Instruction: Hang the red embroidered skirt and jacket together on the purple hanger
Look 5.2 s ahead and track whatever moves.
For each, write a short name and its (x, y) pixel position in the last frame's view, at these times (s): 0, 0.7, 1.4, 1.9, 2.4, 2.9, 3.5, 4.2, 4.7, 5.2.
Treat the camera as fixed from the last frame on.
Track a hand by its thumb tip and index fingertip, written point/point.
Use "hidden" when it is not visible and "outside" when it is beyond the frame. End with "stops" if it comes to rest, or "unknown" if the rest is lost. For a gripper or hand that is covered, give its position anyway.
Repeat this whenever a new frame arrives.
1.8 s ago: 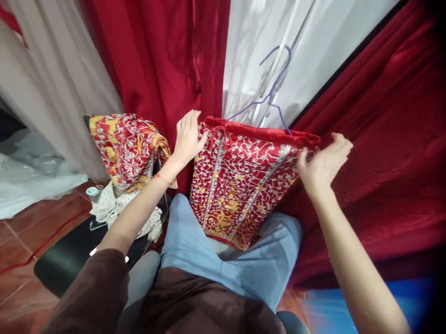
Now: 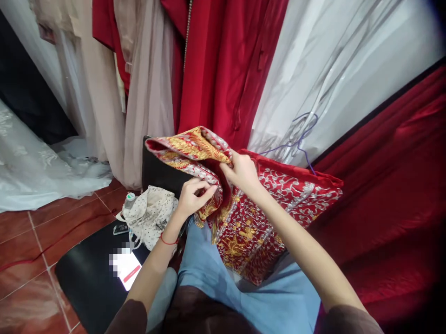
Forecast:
red and gold embroidered jacket: (195, 162) (224, 207) (208, 193) (223, 162) (220, 186) (225, 183) (218, 180) (224, 159) (222, 179) (258, 162)
red embroidered skirt: (268, 213) (268, 213) (267, 226) (266, 222) (260, 225) (262, 227) (261, 222) stops
left hand: (214, 188)/(208, 196) (225, 190)/(218, 197) (211, 145)/(202, 145) (235, 117)/(225, 115) (258, 151)/(244, 150) (293, 140)/(269, 144) (226, 141)/(224, 137) (220, 123)/(217, 116) (221, 153)/(218, 147) (249, 158)/(243, 149)

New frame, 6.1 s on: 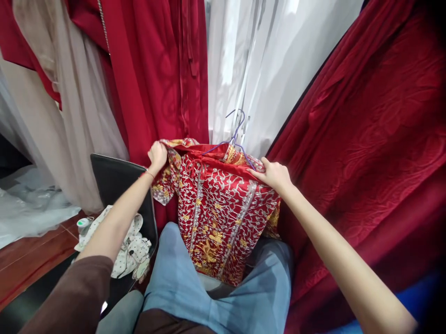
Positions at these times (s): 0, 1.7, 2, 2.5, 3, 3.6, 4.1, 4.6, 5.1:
red and gold embroidered jacket: (188, 160) (190, 170) (188, 169) (183, 173) (187, 183) (185, 184) (194, 179) (238, 176) (207, 180)
left hand: (161, 144)/(164, 147) (187, 182)/(184, 178) (175, 181)/(172, 183) (159, 166)/(155, 164) (168, 166)/(172, 174) (186, 140)/(185, 152) (251, 164)/(247, 162) (240, 159)/(245, 155) (247, 155)/(243, 158)
right hand: (248, 169)/(260, 166) (247, 168)/(259, 166) (247, 168)/(259, 166) (246, 169)/(259, 165) (250, 167)/(258, 171) (251, 162)/(254, 172) (246, 166)/(247, 177) (273, 154)/(282, 165) (244, 163)/(250, 171)

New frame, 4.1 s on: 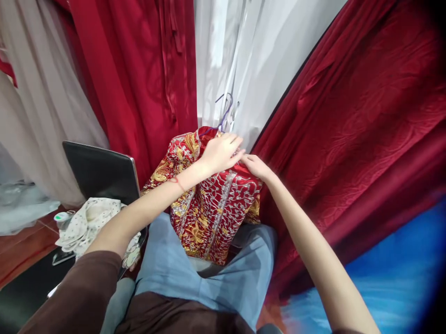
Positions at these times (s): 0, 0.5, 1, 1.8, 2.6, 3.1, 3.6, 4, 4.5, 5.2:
red and gold embroidered jacket: (183, 167) (228, 164) (197, 168) (198, 166) (195, 179) (205, 178) (205, 181) (204, 182) (204, 179) (205, 184)
red embroidered skirt: (216, 212) (194, 228) stops
left hand: (241, 150)/(237, 149) (230, 147)/(235, 142) (237, 142)/(233, 146) (242, 141)/(238, 142) (225, 141)/(225, 128) (205, 135)/(194, 141) (207, 135)/(194, 149) (189, 145)/(183, 146) (158, 144)/(159, 155) (163, 166)/(165, 170)
right hand: (236, 153)/(236, 164) (263, 141)/(271, 152) (234, 151)/(239, 159) (278, 183)/(273, 181) (235, 194)/(235, 186) (234, 172)/(232, 172) (216, 172)/(217, 172) (223, 181)/(228, 183) (278, 165)/(272, 172) (250, 164)/(256, 155)

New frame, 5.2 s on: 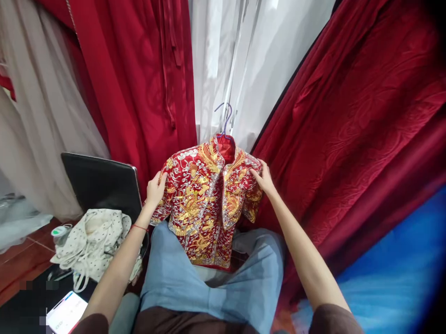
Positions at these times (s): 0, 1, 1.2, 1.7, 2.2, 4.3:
red and gold embroidered jacket: (208, 190) (212, 184) (210, 184) (213, 182) (214, 188) (214, 184)
left hand: (166, 175)/(168, 178) (170, 188)/(161, 183) (181, 216)/(173, 213) (194, 229)/(192, 230) (201, 236)/(197, 238) unknown
right hand: (250, 169)/(256, 159) (240, 188)/(262, 179) (228, 216)/(233, 217) (227, 228)/(228, 232) (213, 237)/(215, 240) (209, 239)/(211, 238)

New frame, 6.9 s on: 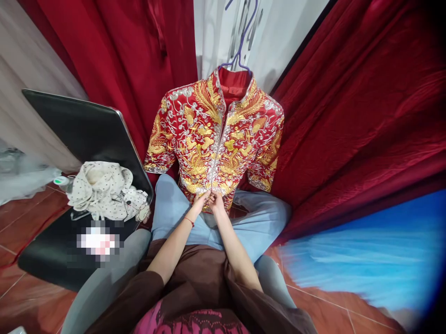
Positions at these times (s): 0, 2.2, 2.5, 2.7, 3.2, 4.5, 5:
left hand: (211, 191)/(207, 190) (209, 189)/(205, 187) (218, 186)/(211, 186) (217, 160)/(215, 158) (221, 152)/(219, 152) (218, 74)/(218, 72) (173, 119)/(170, 118)

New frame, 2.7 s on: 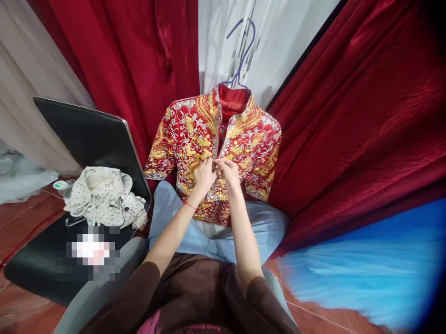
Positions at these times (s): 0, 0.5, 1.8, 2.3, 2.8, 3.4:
left hand: (216, 169)/(214, 167) (220, 161)/(218, 161) (220, 91)/(219, 89) (175, 129)/(173, 127) (165, 164)/(158, 172) (165, 173)/(159, 178)
right hand: (217, 161)/(216, 162) (225, 127)/(224, 130) (248, 100)/(248, 100) (270, 144)/(268, 141) (273, 183)/(273, 186) (279, 201)/(280, 202)

